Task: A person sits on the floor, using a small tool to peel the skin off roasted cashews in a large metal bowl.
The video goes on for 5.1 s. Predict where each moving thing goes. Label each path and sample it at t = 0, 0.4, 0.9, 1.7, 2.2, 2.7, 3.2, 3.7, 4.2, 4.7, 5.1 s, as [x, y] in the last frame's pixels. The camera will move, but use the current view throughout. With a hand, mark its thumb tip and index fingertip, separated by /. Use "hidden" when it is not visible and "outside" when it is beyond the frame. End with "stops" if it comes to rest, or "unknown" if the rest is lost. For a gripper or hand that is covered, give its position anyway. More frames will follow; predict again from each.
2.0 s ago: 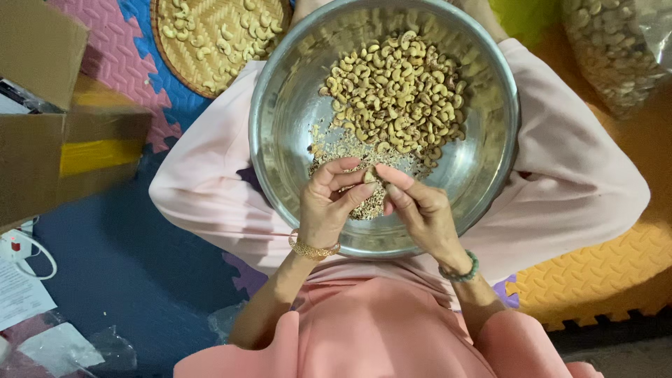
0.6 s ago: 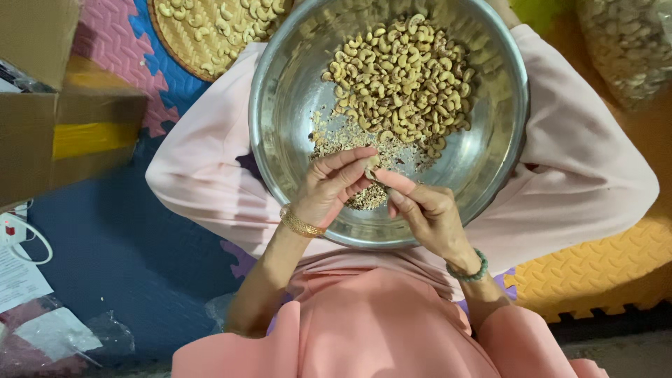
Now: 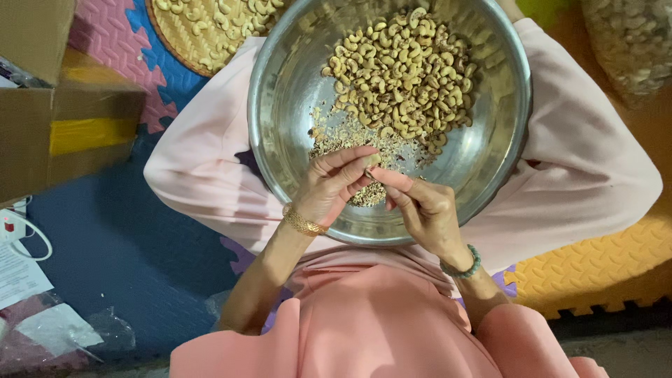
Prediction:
small black peeling knife: [380, 183] [380, 183] [414, 195] [396, 185] [392, 178] [381, 176] [411, 203] [416, 182] [418, 186] [435, 171] [403, 182]
left hand: [363, 163]/[370, 147] [362, 163]/[369, 148] [361, 162]/[369, 146] [364, 163]/[372, 149] [366, 161]/[371, 147] [365, 159]/[371, 145] [364, 160]/[371, 144] [368, 158]/[378, 140] [368, 162]/[383, 143] [368, 172]/[373, 159] [369, 174]/[367, 162]
right hand: [391, 188]/[375, 170] [386, 188]/[374, 167] [415, 170]/[396, 151] [396, 188]/[390, 156] [396, 184]/[390, 153] [391, 181]/[376, 164] [409, 176]/[393, 160] [380, 170]/[387, 152] [384, 174]/[388, 162] [399, 161]/[402, 151] [398, 184]/[389, 157]

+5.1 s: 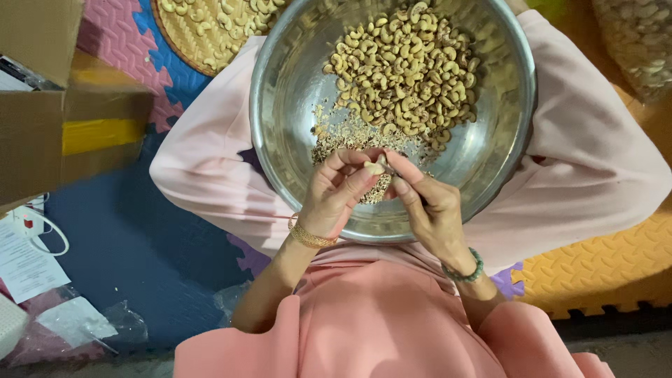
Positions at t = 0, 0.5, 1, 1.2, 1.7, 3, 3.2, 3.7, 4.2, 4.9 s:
small black peeling knife: [400, 180] [391, 181] [389, 181] [387, 181] [391, 179] [386, 180] stops
cashew nut: [374, 168] [371, 170] [369, 170] [368, 171] [368, 171] [367, 170] [366, 171] [363, 171] stops
right hand: [395, 182]/[387, 154] [393, 188]/[384, 159] [393, 191]/[385, 164] [391, 187]/[382, 160] [397, 180]/[383, 157] [391, 188]/[381, 157] [390, 189]/[380, 158] [385, 189]/[374, 160] stops

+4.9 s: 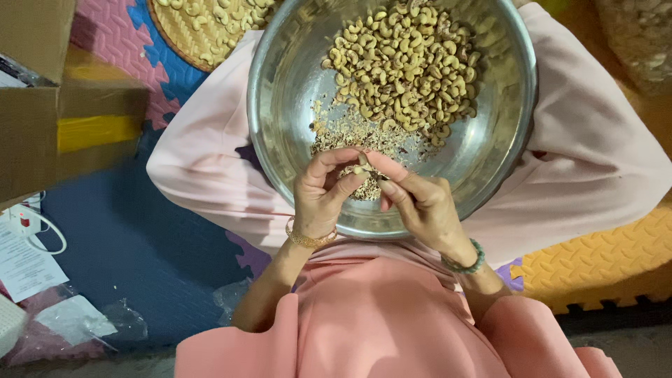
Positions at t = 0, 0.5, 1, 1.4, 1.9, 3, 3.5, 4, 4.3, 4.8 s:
left hand: [361, 177]/[354, 156] [354, 172]/[355, 153] [356, 175]/[353, 153] [358, 177]/[353, 152] [348, 171]/[353, 151] [349, 170]/[356, 150] [351, 168]/[358, 149] [356, 168]/[362, 148] stops
right hand: [382, 186]/[371, 155] [392, 175]/[373, 152] [374, 185]/[367, 182] [384, 184]/[373, 156] [398, 177]/[379, 154] [383, 177]/[371, 154] [394, 171]/[378, 147] [389, 179]/[377, 152] stops

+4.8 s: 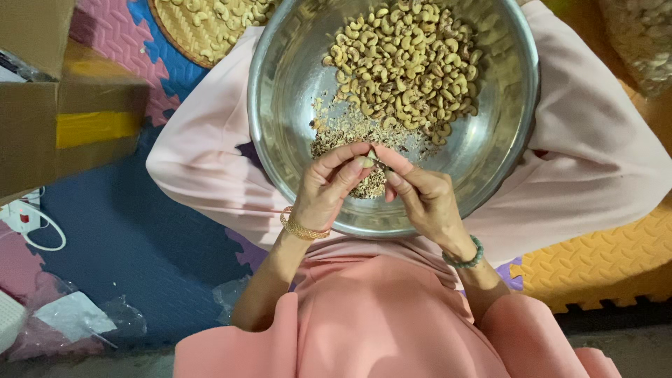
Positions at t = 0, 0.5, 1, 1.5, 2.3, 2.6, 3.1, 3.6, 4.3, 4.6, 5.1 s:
small black peeling knife: [387, 170] [393, 172] [397, 173] [393, 177] [394, 178] [407, 164] [396, 177] [396, 173] [401, 172] [389, 178] [389, 175]
cashew nut: [366, 162] [372, 166] [372, 162] [376, 164] [378, 173] [377, 169] [372, 166] [373, 165] [372, 160] stops
left hand: [359, 165]/[366, 147] [364, 169]/[371, 150] [363, 165]/[371, 145] [371, 171]/[374, 152] [369, 178]/[374, 163] [373, 177]/[379, 157] [375, 174]/[378, 153] [368, 173]/[372, 154] [365, 157]/[369, 143] stops
right hand: [390, 177]/[379, 150] [394, 173]/[380, 150] [400, 179]/[387, 151] [397, 182]/[384, 154] [399, 178]/[384, 158] [414, 167]/[396, 145] [402, 184]/[387, 159] [400, 175]/[382, 154] [404, 177]/[391, 151] [394, 185]/[385, 158] [393, 179]/[384, 152]

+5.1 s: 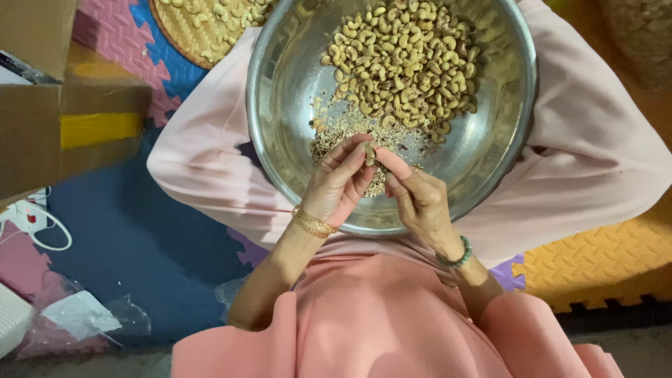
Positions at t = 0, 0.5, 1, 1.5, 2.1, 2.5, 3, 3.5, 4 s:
small black peeling knife: [385, 172] [388, 169] [396, 166] [389, 174] [392, 173] [403, 167] [387, 174] [383, 174] [399, 163]
right hand: [389, 176]/[380, 149] [394, 172]/[380, 150] [403, 168]/[385, 149] [397, 182]/[385, 157] [396, 178]/[379, 156] [410, 169]/[392, 151] [394, 180]/[381, 157] [389, 176]/[378, 166] [406, 168]/[390, 142]

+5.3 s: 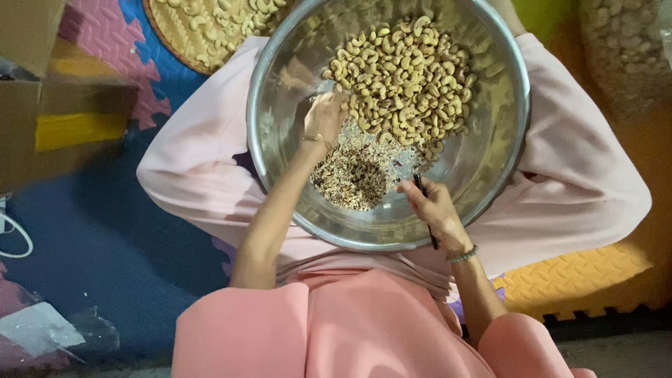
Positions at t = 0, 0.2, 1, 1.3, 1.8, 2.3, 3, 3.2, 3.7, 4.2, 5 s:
small black peeling knife: [425, 210] [423, 210] [409, 272] [413, 265] [436, 214] [442, 155] [443, 152] [448, 163] [442, 167] [434, 174] [435, 196]
cashew nut: hidden hidden hidden [321, 223] [357, 150] [392, 129] [372, 118] [324, 80] [312, 64] hidden hidden
left hand: [347, 115]/[349, 103] [350, 120]/[347, 107] [328, 217]/[323, 212] [326, 225]/[321, 220] [362, 157]/[354, 141] [379, 134]/[392, 102] [361, 115]/[379, 95] [315, 88]/[323, 56] [304, 58]/[314, 33] [330, 82]/[330, 74] [371, 129]/[372, 112]
right hand: [401, 178]/[403, 193] [400, 176]/[400, 190] [398, 236]/[387, 236] [406, 223]/[394, 224] [426, 169]/[413, 152] [446, 161]/[427, 130] [445, 159]/[438, 123] [444, 171]/[443, 138] [440, 173]/[438, 145] [435, 173]/[427, 155] [430, 164]/[423, 137]

